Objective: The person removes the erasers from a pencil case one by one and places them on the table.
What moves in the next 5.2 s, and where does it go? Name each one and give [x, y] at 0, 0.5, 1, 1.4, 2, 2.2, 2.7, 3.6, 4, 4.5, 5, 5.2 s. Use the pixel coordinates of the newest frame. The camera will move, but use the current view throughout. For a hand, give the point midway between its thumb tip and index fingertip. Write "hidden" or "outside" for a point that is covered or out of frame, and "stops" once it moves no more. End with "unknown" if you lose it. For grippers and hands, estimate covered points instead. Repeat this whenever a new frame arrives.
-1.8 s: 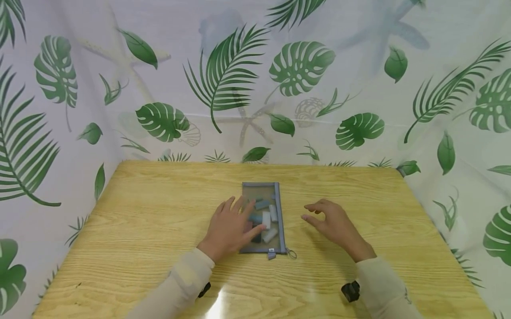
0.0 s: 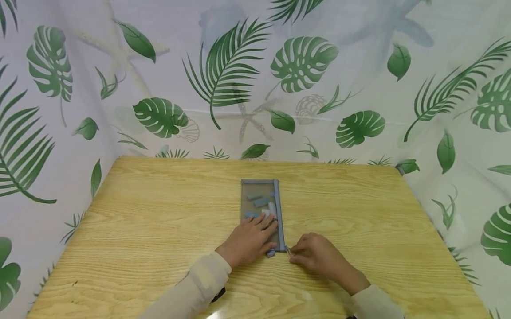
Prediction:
right hand: [295, 248] [297, 246] [298, 242] [295, 237] [294, 233] [293, 233] [293, 231] [293, 226] [293, 222] [293, 217] [292, 212] [292, 211]

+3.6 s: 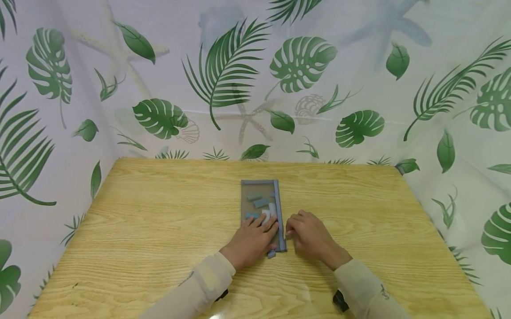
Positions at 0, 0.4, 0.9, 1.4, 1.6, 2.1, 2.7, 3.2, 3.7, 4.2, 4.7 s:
right hand: [293, 226] [293, 222] [293, 217] [292, 212] [292, 211] [291, 212] [294, 216] [294, 218] [293, 214] [292, 211] [291, 208]

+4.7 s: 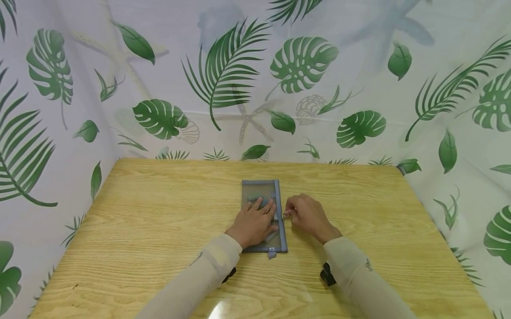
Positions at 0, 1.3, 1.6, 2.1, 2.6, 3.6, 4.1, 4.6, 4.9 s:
right hand: [292, 209] [291, 199] [291, 197] [291, 197] [292, 198] [292, 197] [290, 194] [290, 189] [290, 186]

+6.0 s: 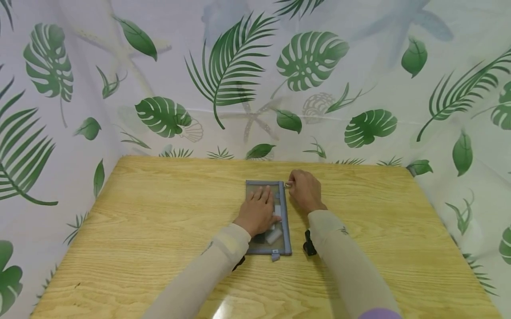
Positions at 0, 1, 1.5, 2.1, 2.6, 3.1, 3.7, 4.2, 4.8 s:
right hand: [295, 181] [296, 175] [295, 177] [302, 168] [306, 170] [299, 197] [292, 208] stops

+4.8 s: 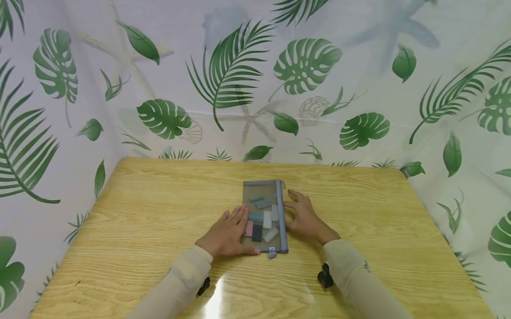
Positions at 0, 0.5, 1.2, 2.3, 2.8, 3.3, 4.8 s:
white rectangular eraser: [275, 213] [275, 213] [284, 208] [328, 199] [334, 203] stops
right hand: [286, 209] [287, 208] [293, 204] [332, 197] [338, 199] [338, 200] [301, 212]

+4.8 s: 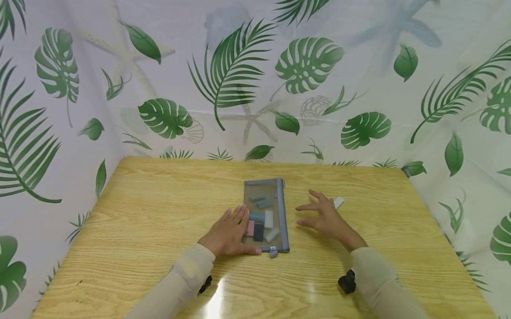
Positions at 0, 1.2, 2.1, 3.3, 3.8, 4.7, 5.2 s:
slim off-white eraser: [272, 234] [273, 235] [279, 231] [313, 202] [321, 196] stops
right hand: [302, 211] [288, 225] [291, 222] [322, 198] [329, 194] stops

